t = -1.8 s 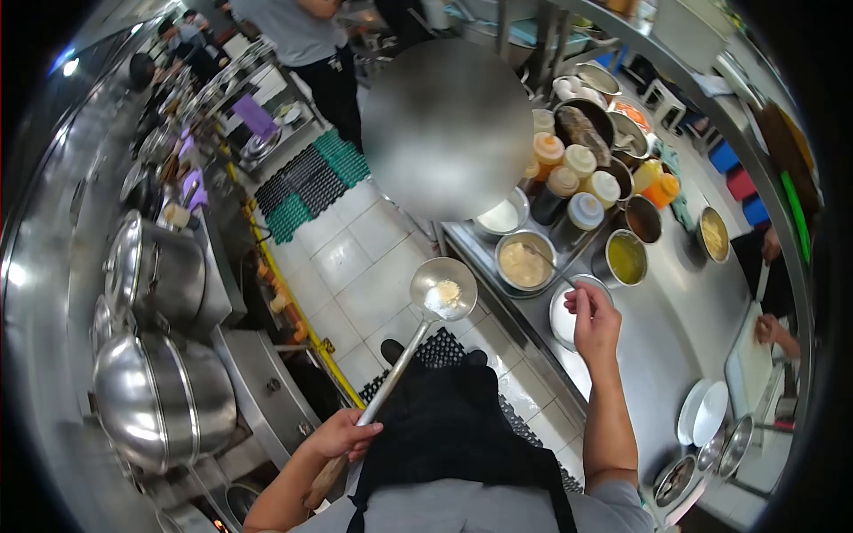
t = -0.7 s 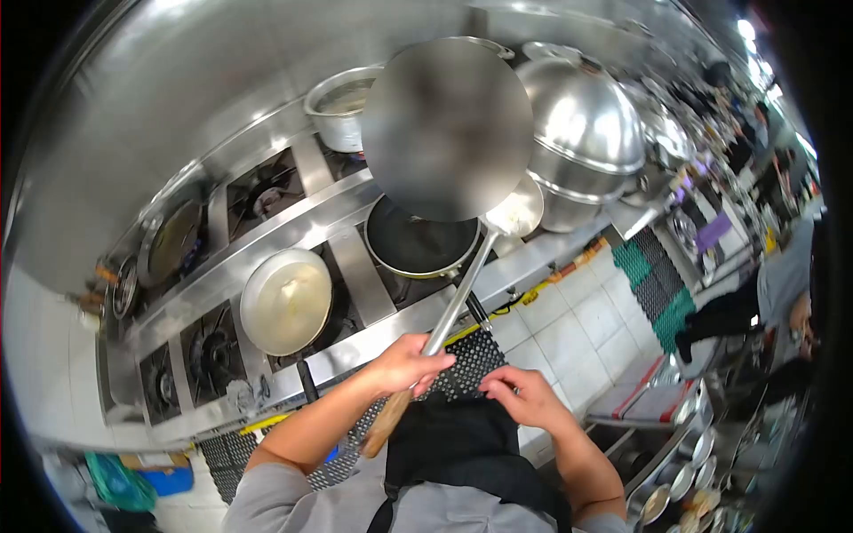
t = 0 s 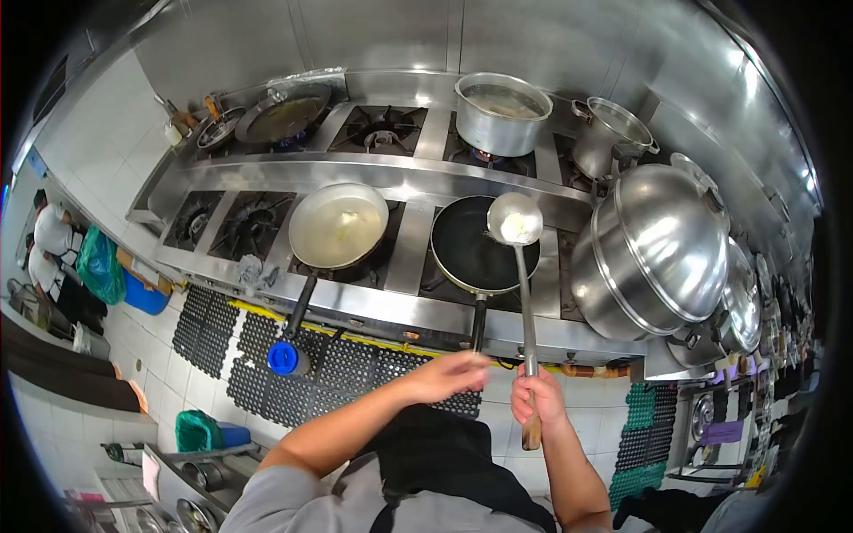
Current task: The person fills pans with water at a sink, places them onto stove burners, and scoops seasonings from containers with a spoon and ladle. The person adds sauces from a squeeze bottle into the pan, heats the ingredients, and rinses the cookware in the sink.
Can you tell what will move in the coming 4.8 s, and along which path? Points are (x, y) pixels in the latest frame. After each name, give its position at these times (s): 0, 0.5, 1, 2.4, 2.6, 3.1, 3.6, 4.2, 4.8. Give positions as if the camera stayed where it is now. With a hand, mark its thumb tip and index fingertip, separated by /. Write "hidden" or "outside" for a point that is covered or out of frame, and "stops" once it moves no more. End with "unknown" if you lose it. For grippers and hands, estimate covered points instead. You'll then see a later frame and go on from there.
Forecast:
long steel ladle with wooden handle: (525, 300) (525, 295) (530, 285) (507, 311) (494, 324) (456, 361) (458, 367) (466, 338) (501, 311)
left hand: (481, 369)/(491, 364) (360, 479)/(355, 476) (353, 406)/(355, 413) (444, 452)/(437, 455) (437, 472)/(424, 467) outside outside unknown
right hand: (523, 377)/(523, 372) (532, 368)/(532, 362) (547, 351)/(551, 345) (520, 345)/(519, 342) (491, 342)/(491, 350) (446, 353)/(446, 356) (448, 359)/(446, 364) (446, 333)/(452, 339) (491, 334)/(496, 334)

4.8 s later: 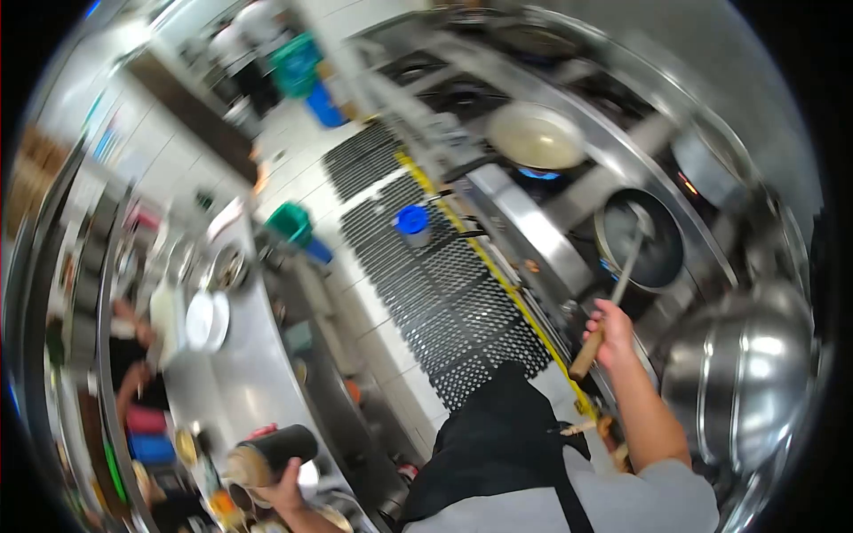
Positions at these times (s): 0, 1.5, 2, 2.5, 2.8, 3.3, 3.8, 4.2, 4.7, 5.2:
long steel ladle with wooden handle: (620, 286) (671, 303) (659, 304) (650, 277) (666, 273) (678, 277) (674, 276) (673, 278) (663, 277) (657, 305)
squeeze bottle of dark sauce: (271, 456) (628, 200) (589, 180) (530, 208) (522, 213) (523, 215) (522, 215) (518, 218) (507, 225) (486, 232)
left hand: (297, 456)/(252, 429) (609, 207)/(619, 184) (598, 202)/(596, 167) (540, 226)/(538, 194) (531, 233)/(530, 199) (531, 234)/(531, 200) (533, 235)/(531, 202) (529, 238)/(527, 205) (516, 245)/(509, 208) (497, 256)/(483, 215)
right hand: (598, 298)/(601, 303) (645, 368)/(649, 373) (632, 339)/(634, 345) (642, 327)/(649, 325) (646, 321)/(649, 323) (649, 323)/(655, 325) (645, 323)/(650, 324) (644, 325)/(649, 327) (638, 326)/(645, 327) (642, 343)/(653, 336)

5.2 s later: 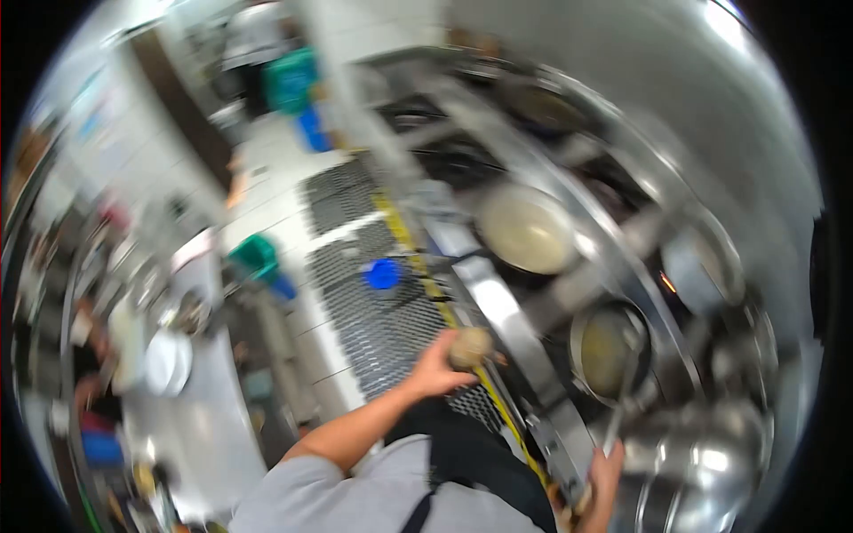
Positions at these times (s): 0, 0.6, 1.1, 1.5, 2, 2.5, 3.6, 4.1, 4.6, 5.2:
long steel ladle with wooden handle: (617, 413) (580, 406) (564, 385) (575, 401) (590, 410) (613, 420) (614, 332) (404, 171) (336, 96) (339, 63)
black frying pan with gold exterior: (609, 352) (609, 352) (609, 352) (609, 352) (609, 352) (609, 352) (544, 282) (358, 165) (304, 115) (321, 69)
squeeze bottle of dark sauce: (467, 352) (240, 513) outside outside outside hidden hidden hidden hidden hidden
left hand: (473, 377)/(465, 333) (272, 529)/(216, 486) outside outside outside (470, 449)/(464, 433) (453, 362)/(446, 351) (303, 228)/(298, 224) (276, 150)/(272, 149) (289, 91)/(287, 90)
right hand: (596, 447)/(608, 439) (559, 412)/(557, 417) (555, 388)/(549, 385) (563, 397)/(564, 402) (574, 414)/(575, 418) (594, 439)/(596, 442) (562, 421)/(571, 420) (388, 228)/(393, 226) (338, 114)/(339, 116) (331, 76)/(333, 75)

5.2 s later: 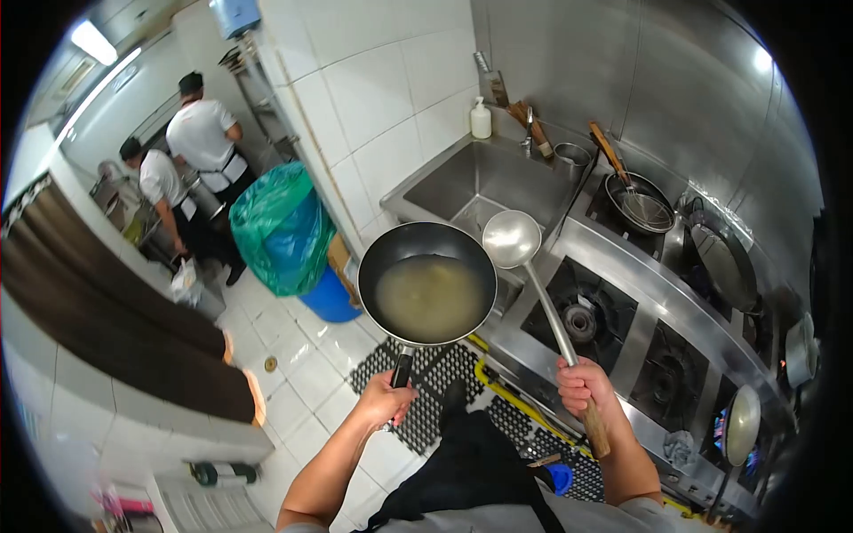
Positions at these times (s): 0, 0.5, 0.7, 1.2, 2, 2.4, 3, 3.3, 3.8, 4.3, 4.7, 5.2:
long steel ladle with wooden handle: (549, 313) (491, 220) (478, 237) (502, 212) (531, 142) (526, 154) (506, 167) (503, 167) (504, 166) (520, 170) (501, 169) (500, 163)
black frying pan with gold exterior: (426, 282) (443, 182) (455, 186) (471, 186) (477, 163) (502, 171) (525, 171) (524, 170) (522, 170) (492, 173) (463, 169) (454, 181)
left hand: (415, 390)/(406, 389) (409, 223)/(404, 222) (413, 212)/(410, 213) (417, 197)/(419, 191) (437, 187)/(433, 184) (459, 189)/(456, 186) (475, 188)/(473, 184) (474, 186)/(471, 183) (472, 185)/(468, 182) (442, 184)/(443, 181) (418, 190)/(417, 184) (410, 204)/(406, 201)
right hand: (566, 369)/(565, 362) (486, 239)/(495, 242) (471, 224)/(479, 229) (494, 232)/(500, 235) (532, 162)/(539, 162) (515, 171)/(519, 173) (494, 184)/(497, 185) (489, 186)/(492, 186) (491, 184)/(496, 184) (502, 188)/(506, 189) (501, 176)/(501, 179) (501, 169)/(505, 174)

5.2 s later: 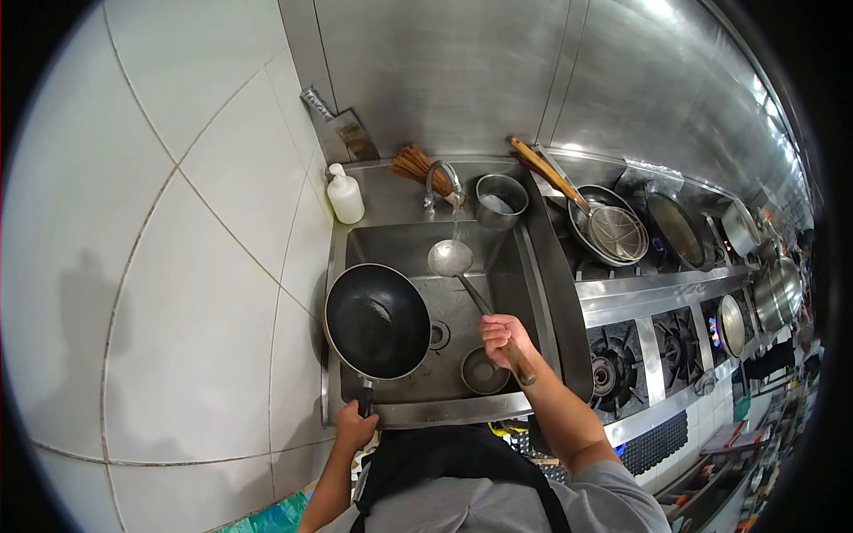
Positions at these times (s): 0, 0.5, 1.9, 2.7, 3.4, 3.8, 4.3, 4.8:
long steel ladle with wooden handle: (478, 302) (479, 298) (495, 286) (493, 292) (495, 273) (498, 260) (502, 256) (505, 261)
black frying pan with gold exterior: (377, 321) (392, 327) (423, 282) (424, 291) (430, 289) (428, 276) stops
left hand: (372, 412)/(362, 410) (390, 413)/(379, 413) (413, 374)/(407, 374) (411, 380)/(405, 381) (417, 380)/(412, 378) (417, 374)/(409, 371) (416, 374)/(408, 372) (413, 378)/(405, 377)
right hand: (486, 313)/(502, 321) (490, 309)/(505, 315) (506, 299)/(519, 306) (505, 310)/(516, 314) (507, 282)/(521, 289) (510, 266)/(526, 275) (516, 265)/(528, 272) (518, 265)/(536, 276)

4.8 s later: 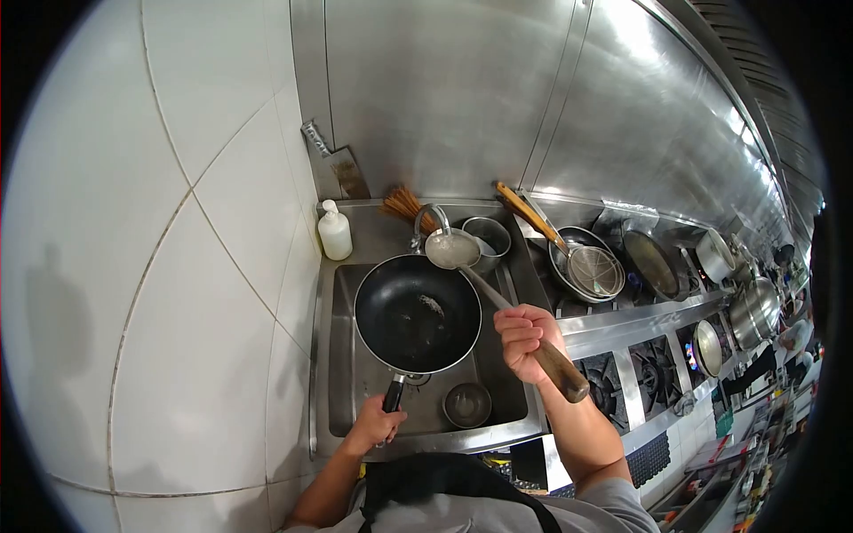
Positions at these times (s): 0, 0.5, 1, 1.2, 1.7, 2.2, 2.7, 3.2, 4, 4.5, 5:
long steel ladle with wooden handle: (500, 302) (503, 306) (496, 324) (490, 325) (488, 315) (495, 309) (496, 310) (496, 310) (496, 311) (494, 319) (491, 330)
right hand: (511, 306)/(527, 315) (512, 311)/(531, 319) (516, 369)/(515, 366) (512, 360)/(512, 362) (507, 325)/(510, 327) (512, 317)/(515, 320) (514, 317)/(510, 321) (516, 319)/(509, 320) (519, 324)/(511, 323) (512, 359)/(510, 356) (509, 370)/(508, 368)

